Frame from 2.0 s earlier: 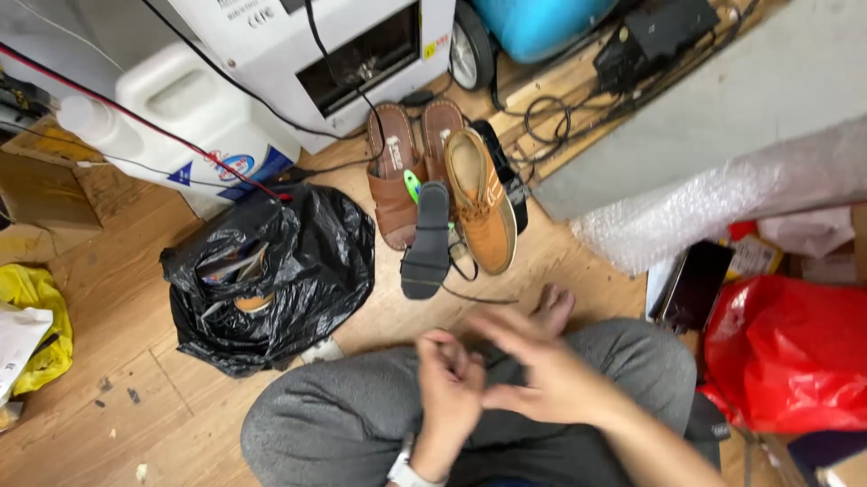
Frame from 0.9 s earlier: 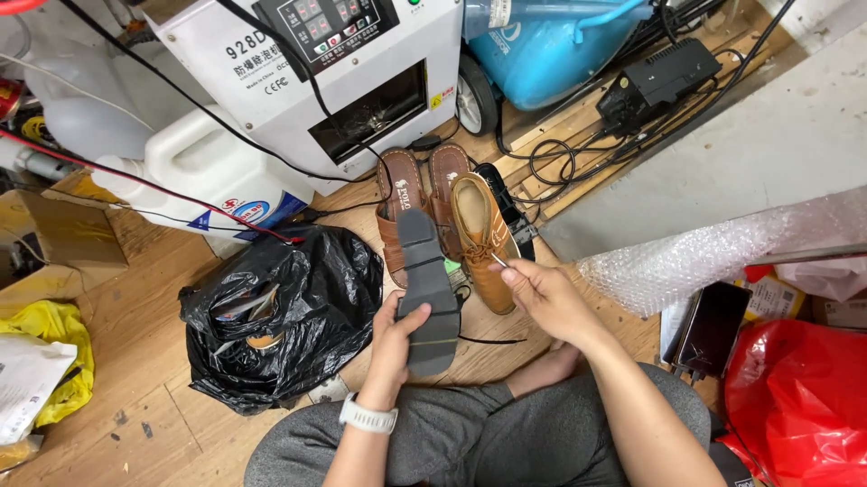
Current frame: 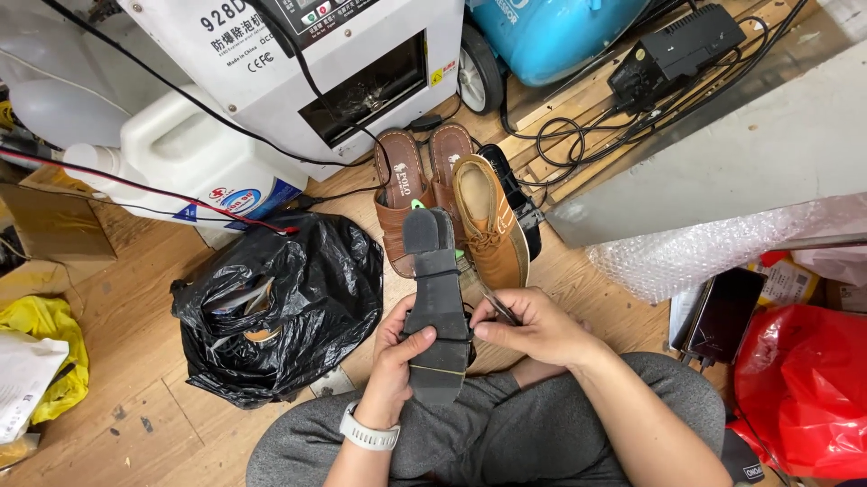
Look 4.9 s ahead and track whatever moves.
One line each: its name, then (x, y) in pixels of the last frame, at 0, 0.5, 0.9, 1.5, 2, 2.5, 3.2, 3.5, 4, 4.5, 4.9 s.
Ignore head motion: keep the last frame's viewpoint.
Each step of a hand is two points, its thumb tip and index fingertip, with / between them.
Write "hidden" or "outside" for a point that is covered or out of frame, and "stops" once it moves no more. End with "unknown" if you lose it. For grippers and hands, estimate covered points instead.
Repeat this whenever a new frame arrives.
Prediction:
black low-heeled strappy sandal: (438, 306) (442, 302) (439, 295) (444, 303) (448, 316) (453, 321) (462, 326) (465, 322) (452, 319) (439, 311) (429, 310)
metal tweezers: (499, 306) (494, 324) (492, 350) (488, 375) (488, 353) (493, 351) (494, 338) (505, 325) (512, 331) (501, 333) (511, 336)
left hand: (435, 336)/(432, 299) (458, 345)/(431, 276) (470, 365)/(447, 316) (456, 363)/(441, 323) (427, 368)/(454, 307) (442, 375)/(444, 308) (456, 394)/(451, 335) (457, 381)/(452, 326) (457, 383)/(450, 324) (454, 365)/(434, 322) (451, 350)/(427, 321)
right hand: (481, 334)/(477, 332) (472, 331)/(469, 325) (468, 361)/(467, 353) (481, 382)/(464, 372) (462, 352)/(452, 343) (478, 355)/(478, 345) (482, 372)/(501, 371) (485, 368)/(499, 358) (484, 370)/(477, 368) (475, 371)/(472, 358) (486, 374)/(470, 361)

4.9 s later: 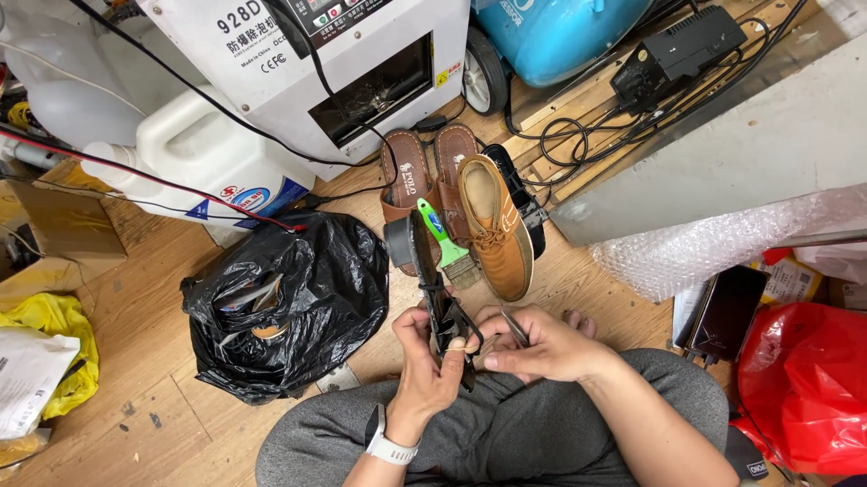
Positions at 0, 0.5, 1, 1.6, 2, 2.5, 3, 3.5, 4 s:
black low-heeled strappy sandal: (436, 300) (444, 305) (440, 305) (444, 308) (456, 316) (448, 307) (455, 314) (447, 311) (442, 308)
metal tweezers: (515, 329) (496, 361) (506, 342) (493, 340) (497, 335) (493, 330) (493, 325) (475, 351) (473, 341)
left hand: (456, 343)/(432, 314) (456, 370)/(436, 321) (460, 363)/(432, 318) (451, 357)/(434, 312) (460, 369)/(443, 317) (461, 351)/(437, 312) (455, 371)/(444, 308) (440, 366)/(429, 294) (443, 365)/(428, 296)
right hand: (491, 366)/(475, 353) (469, 362)/(473, 357) (481, 351)/(475, 336) (471, 354)/(469, 347) (474, 353)/(486, 354) (477, 356)/(492, 357) (473, 359)/(483, 353) (498, 359)/(486, 351) (505, 356)/(484, 315)

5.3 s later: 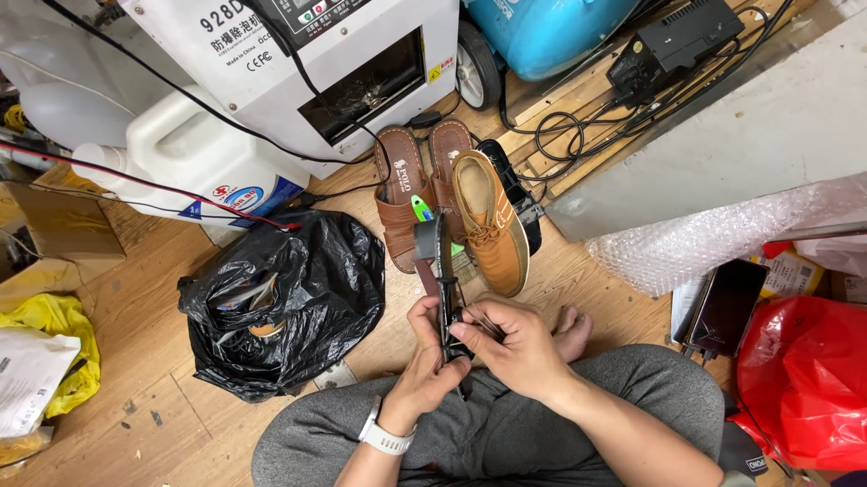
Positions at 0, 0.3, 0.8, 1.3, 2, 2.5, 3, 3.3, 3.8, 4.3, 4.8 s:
black low-heeled strappy sandal: (446, 304) (444, 305) (399, 282) (357, 292) (405, 291) stops
metal tweezers: (489, 326) (508, 282) (709, 312) (567, 323) (456, 332) (465, 321) (462, 349) (467, 340) (478, 352) (469, 329) (469, 337)
left hand: (457, 363)/(439, 296) (461, 365)/(438, 296) (429, 323)/(391, 279) (425, 339)/(362, 309) (444, 359)/(397, 292) (451, 356)/(402, 294) stops
right hand: (458, 333)/(460, 328) (486, 306)/(479, 297) (653, 337)/(632, 326) (471, 351)/(458, 318) (454, 343)/(445, 324) (465, 340)/(464, 347) (459, 358)/(451, 327) (452, 350)/(442, 336) (454, 357)/(450, 358) (456, 351)/(460, 365) (446, 351)/(440, 337)

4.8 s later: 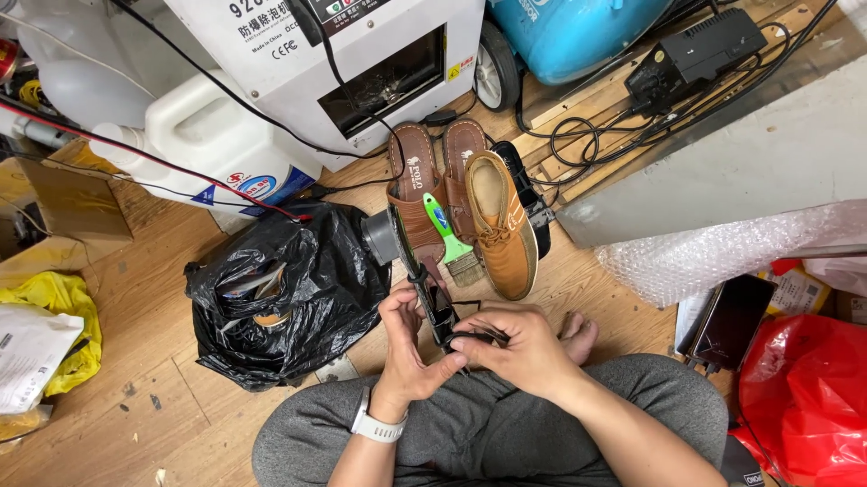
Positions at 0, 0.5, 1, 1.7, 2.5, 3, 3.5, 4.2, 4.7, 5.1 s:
black low-heeled strappy sandal: (424, 289) (430, 290) (438, 294) (442, 303) (443, 311) (449, 310) (446, 304) stops
metal tweezers: (485, 335) (485, 341) (490, 385) (497, 394) (485, 365) (494, 342) (496, 347) (501, 357) (473, 341) (470, 333)
left hand: (466, 354)/(415, 292) (469, 356)/(422, 295) (464, 368)/(435, 293) (447, 358)/(434, 289) (439, 372)/(433, 291) (453, 369)/(437, 294) (461, 347)/(435, 298) (455, 367)/(431, 300) (447, 363)/(425, 297) (454, 364)/(428, 295)
right hand: (461, 348)/(456, 334) (463, 350)/(460, 339) (476, 355)/(466, 349) (487, 370)/(450, 358) (471, 360)/(459, 346) (479, 355)/(480, 353) (480, 358)/(478, 353) (478, 363)/(474, 338) (493, 357)/(486, 335) (489, 341)/(488, 334)

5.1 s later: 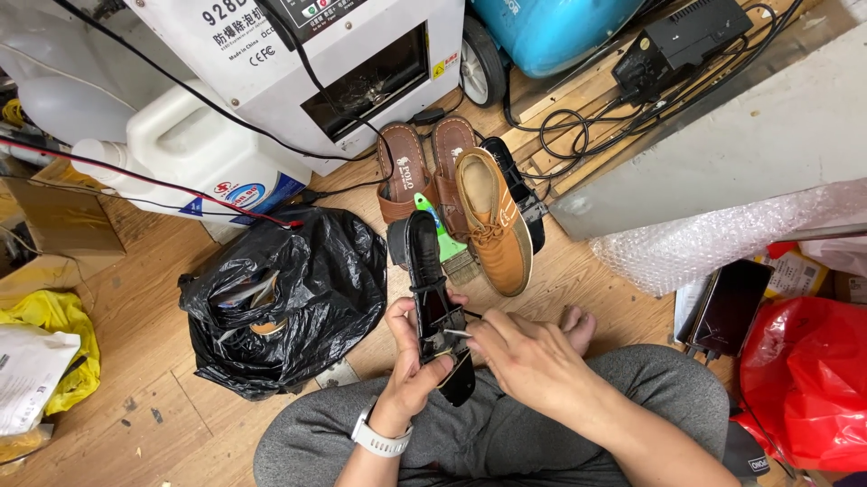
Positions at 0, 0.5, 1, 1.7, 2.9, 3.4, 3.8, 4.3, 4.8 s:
black low-heeled strappy sandal: (435, 307) (432, 299) (424, 293) (411, 301) (411, 312) (389, 308) (410, 309) (428, 310) (433, 313)
metal tweezers: (462, 334) (527, 279) (576, 317) outside (613, 423) (817, 327) (471, 332) (468, 334) (478, 339)
left hand: (446, 366)/(417, 298) (447, 355)/(420, 293) (449, 342)/(416, 290) (432, 347)/(397, 287) (426, 376)/(395, 294) (408, 372)/(368, 303) (421, 380)/(393, 295) (433, 366)/(412, 295) (439, 361)/(420, 299)
right hand: (481, 341)/(480, 334) (524, 291)/(520, 291) (546, 336)/(531, 337) outside (645, 444)/(585, 411) (783, 340)/(767, 295) (449, 349)/(435, 322) (446, 351)/(458, 352) (456, 362)/(463, 362)

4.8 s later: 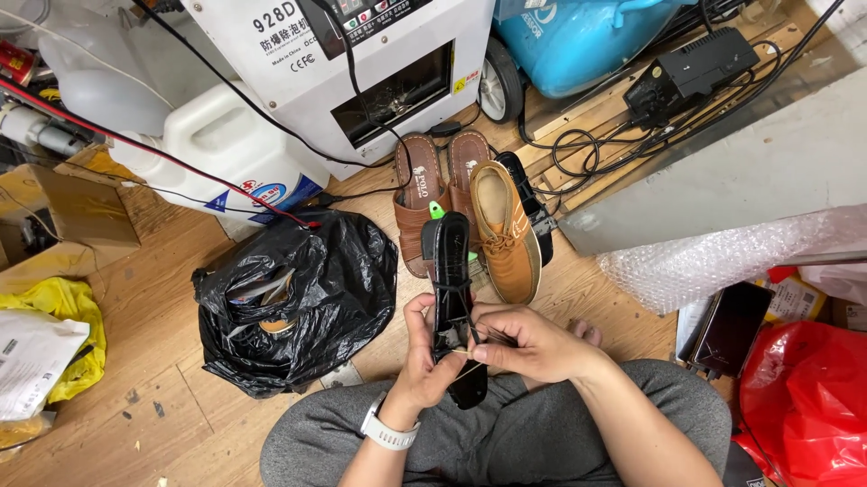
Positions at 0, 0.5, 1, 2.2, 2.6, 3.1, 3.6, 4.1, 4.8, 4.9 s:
black low-heeled strappy sandal: (454, 310) (452, 306) (454, 307) (458, 306) (453, 304) (456, 306) (451, 302) (411, 285) (396, 299) (392, 297)
metal tweezers: (497, 337) (498, 332) (495, 323) (499, 315) (551, 363) outside hidden hidden (576, 326) hidden
left hand: (456, 358)/(441, 296) (463, 352)/(440, 297) (462, 359)/(437, 292) (459, 366)/(445, 290) (451, 365)/(439, 287) (455, 361)/(440, 290) (452, 353)/(431, 286) (410, 326)/(384, 274) (414, 366)/(371, 291) (408, 366)/(367, 289)
right hand: (475, 358)/(481, 359) (475, 349)/(489, 357) (473, 350)/(483, 342) (509, 330)/(504, 312) (517, 367)/(511, 364) (518, 449)/(514, 445) (515, 482)/(507, 478) outside/(507, 471) (608, 348)/(591, 321) (641, 320)/(632, 273)

